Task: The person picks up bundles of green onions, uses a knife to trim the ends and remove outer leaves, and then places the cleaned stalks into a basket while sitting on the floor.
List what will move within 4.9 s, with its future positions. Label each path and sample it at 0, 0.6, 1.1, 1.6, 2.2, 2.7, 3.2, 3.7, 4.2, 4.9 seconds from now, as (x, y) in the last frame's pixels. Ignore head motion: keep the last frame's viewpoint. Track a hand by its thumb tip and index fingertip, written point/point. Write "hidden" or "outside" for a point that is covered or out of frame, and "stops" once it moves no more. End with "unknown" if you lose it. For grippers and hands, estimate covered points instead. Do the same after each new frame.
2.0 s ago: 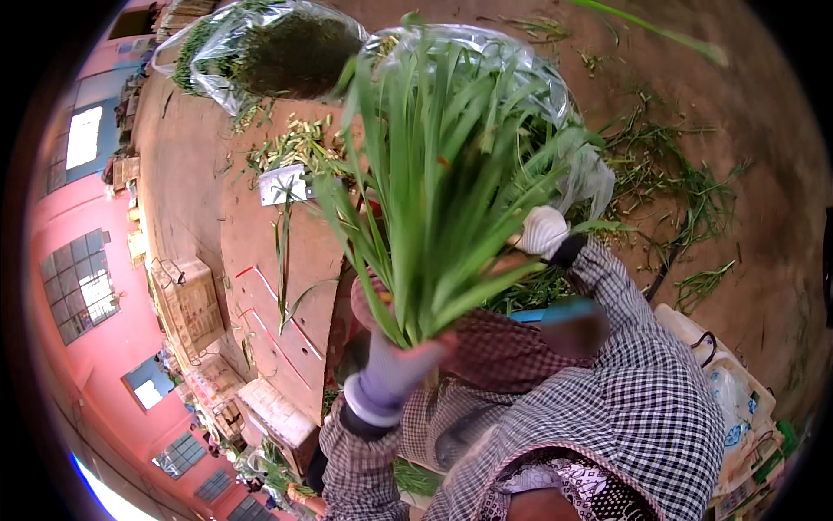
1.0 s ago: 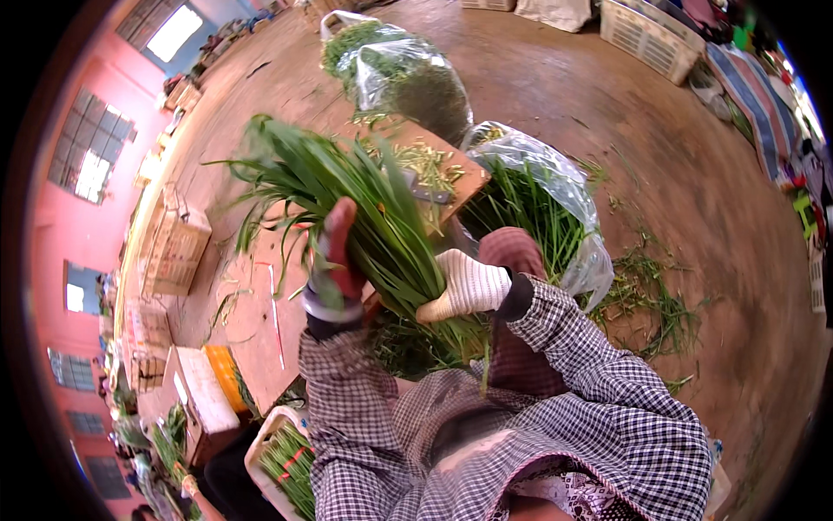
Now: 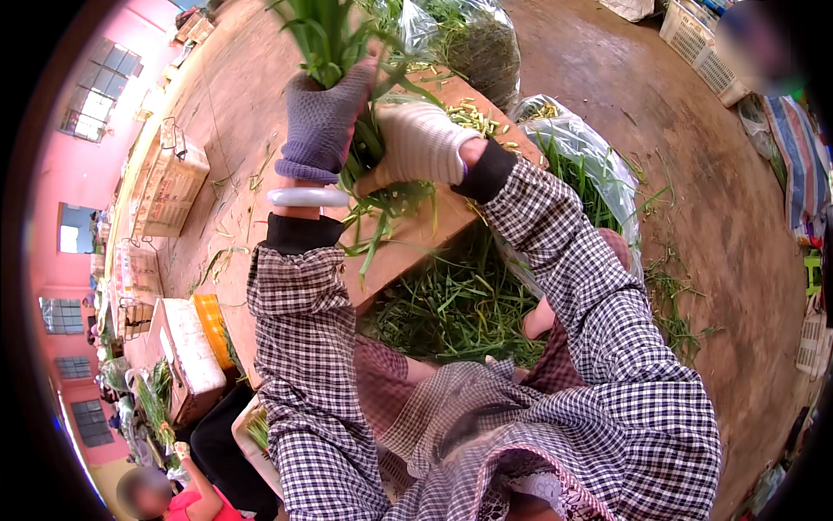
bunch of green onions: (351, 104) (284, 147) (249, 219) (337, 385) (349, 410) (373, 412) (371, 401) (377, 398) (372, 403) (383, 387)
left hand: (372, 69)/(369, 61) (272, 137)/(281, 113) (238, 177)/(241, 167) (272, 398)/(278, 388) (306, 437)/(311, 429) (344, 452)/(338, 441) (336, 442)/(336, 431) (330, 441)/(336, 428) (334, 434)/(332, 424) (336, 428)/(343, 418)
right hand: (369, 194)/(375, 138) (308, 188)/(315, 157) (366, 245)/(356, 189) (450, 337)/(450, 332) (407, 363)/(406, 312) (463, 299)/(461, 294) (391, 319)/(383, 304) (405, 320)/(385, 309) (403, 356)/(391, 338) (497, 292)/(497, 287)

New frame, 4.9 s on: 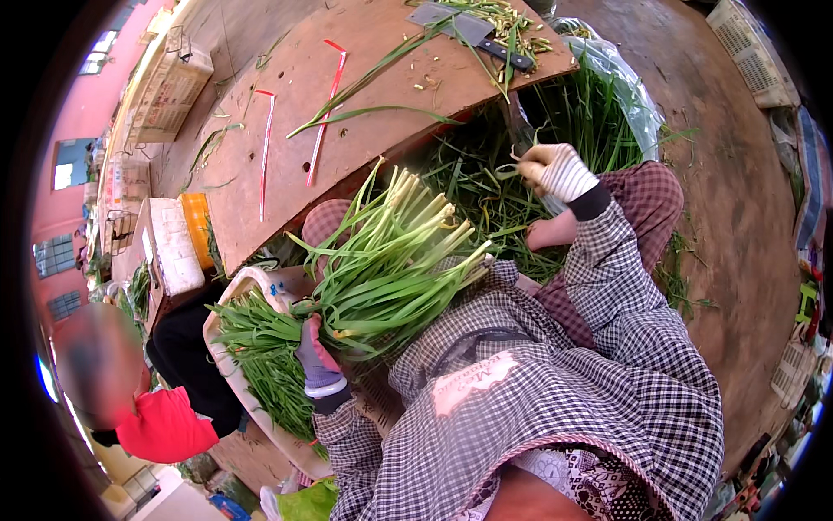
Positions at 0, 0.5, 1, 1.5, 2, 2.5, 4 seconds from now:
bunch of green onions: (367, 280) (370, 279) (370, 275) (367, 271) (373, 271) (367, 271) (332, 287)
right hand: (513, 173)/(514, 171) (509, 157)/(500, 163) (455, 180)/(454, 180) (408, 199)/(407, 189) (454, 228)/(450, 196) (478, 184)/(471, 186) (438, 227)/(435, 221)

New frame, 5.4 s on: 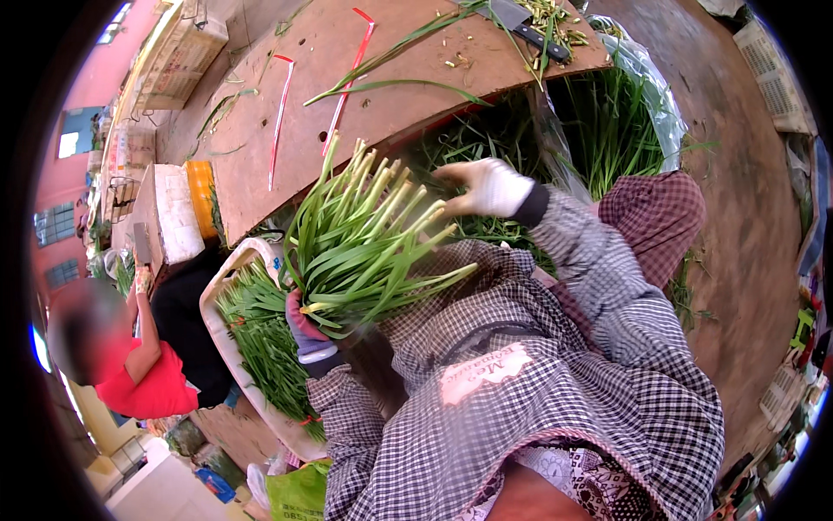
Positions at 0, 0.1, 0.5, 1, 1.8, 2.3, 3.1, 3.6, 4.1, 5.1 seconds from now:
bunch of green onions: (354, 258) (348, 256) (348, 259) (345, 262) (339, 272) (337, 287) (347, 284) (350, 284) (356, 280) (358, 278)
left hand: (298, 294)/(307, 280) (297, 296)/(305, 282) (295, 300)/(299, 287) (292, 296)/(291, 285) (274, 295)/(275, 271) (271, 293)/(276, 275) (281, 294)/(285, 278) (293, 294)/(295, 279) (289, 307)/(290, 290) (291, 307)/(293, 292)
right hand: (447, 212)/(443, 175) (401, 231)/(400, 203) (492, 178)/(492, 179) (380, 161)/(395, 162) (437, 146)/(439, 140) (409, 195)/(412, 193) (470, 219)/(471, 207) (444, 217)/(454, 213) (499, 201)/(506, 193) (550, 182)/(548, 180)

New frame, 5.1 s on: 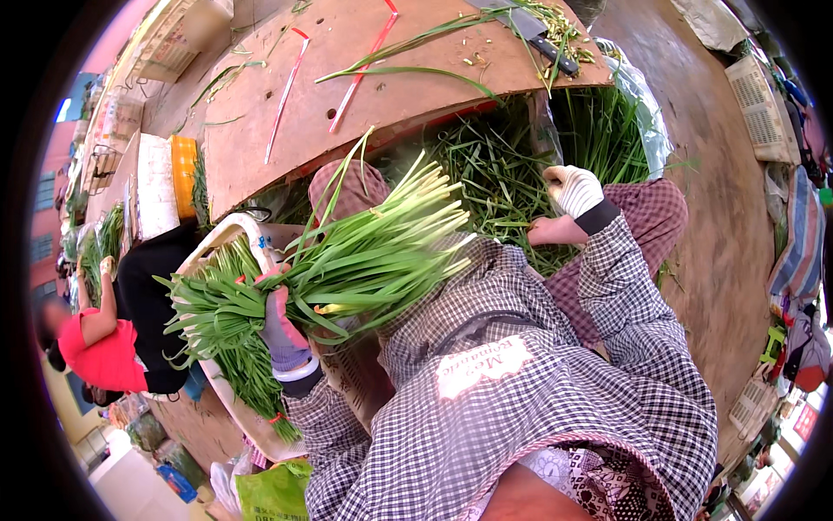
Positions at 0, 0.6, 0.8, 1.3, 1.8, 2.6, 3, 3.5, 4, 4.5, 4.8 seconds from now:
bunch of green onions: (349, 263) (341, 280) (348, 268) (345, 274) (348, 274) (349, 259) (348, 265) (333, 270) (343, 261) (345, 241) (338, 219)
left hand: (275, 287)/(278, 272) (281, 297)/(276, 280) (284, 291)/(287, 274) (281, 292)/(285, 277) (284, 299)/(286, 285) (284, 283)/(291, 266) (285, 285)/(290, 264) (267, 272)/(280, 252) (263, 269)/(274, 254) (269, 272)/(269, 252) (260, 259)/(268, 239)
right hand: (545, 186)/(543, 185) (376, 234)/(389, 227) (432, 144)/(427, 146) (456, 148)/(456, 124) (408, 138)/(407, 135) (431, 191)/(427, 180) (486, 164)/(492, 153) (428, 159)/(422, 158) (475, 172)/(473, 138) (492, 181)/(492, 181) (456, 202)/(449, 193)

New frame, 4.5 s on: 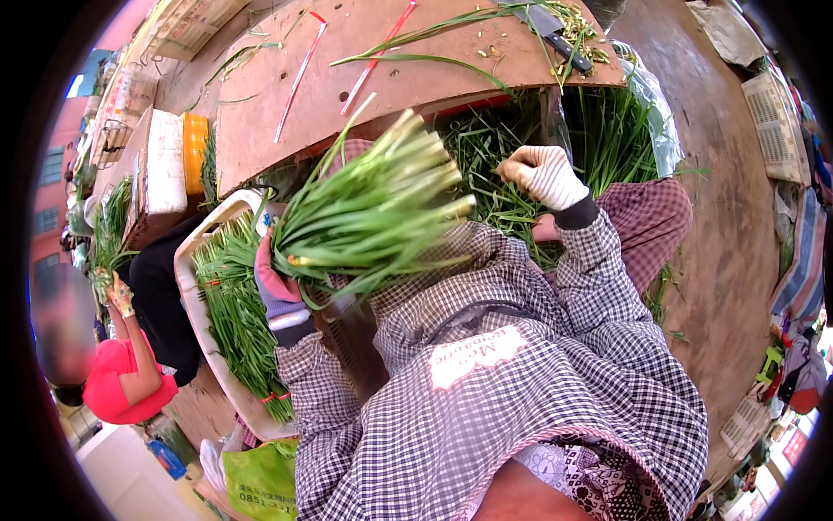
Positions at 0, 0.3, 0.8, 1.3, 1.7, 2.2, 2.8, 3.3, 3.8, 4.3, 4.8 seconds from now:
bunch of green onions: (351, 219) (346, 197) (345, 198) (348, 201) (349, 193) (349, 191) (349, 191) (352, 196) (344, 200) (348, 207) (341, 207)
left hand: (273, 244)/(275, 225) (266, 231)/(276, 212) (274, 230)/(285, 211) (278, 230)/(286, 211) (280, 229)/(289, 212) (280, 227)/(289, 213) (282, 227)/(291, 212) (277, 231)/(288, 217) (286, 233)/(286, 215) (291, 234)/(287, 210) (260, 224)/(272, 204)
right hand: (501, 168)/(501, 169) (464, 185)/(458, 176) (412, 223)/(400, 206) (439, 204)/(432, 194) (451, 197)/(437, 178) (428, 212)/(430, 204) (441, 196)/(430, 189) (534, 181)/(539, 164) (431, 177)/(426, 179) (533, 200)/(543, 193) (485, 158)/(486, 141)

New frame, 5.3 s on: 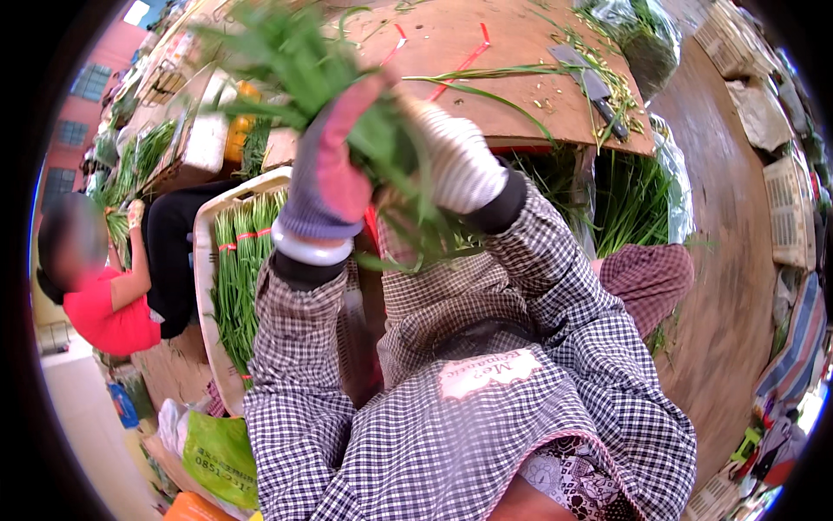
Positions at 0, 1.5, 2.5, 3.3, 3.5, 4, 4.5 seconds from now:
bunch of green onions: (351, 124) (497, 128) (505, 127) (515, 126) (507, 122) stops
left hand: (358, 112)/(385, 83) (472, 168)/(520, 174) (529, 200)/(532, 191) (545, 206)/(542, 194) (547, 203)/(546, 192) (502, 178)/(527, 178) (508, 174)/(525, 187)
right hand: (385, 180)/(387, 108) (551, 98)/(557, 91) (517, 179)/(535, 170) (497, 195)/(521, 186) (506, 184)/(522, 178) (511, 173)/(516, 178) (574, 195)/(584, 202)

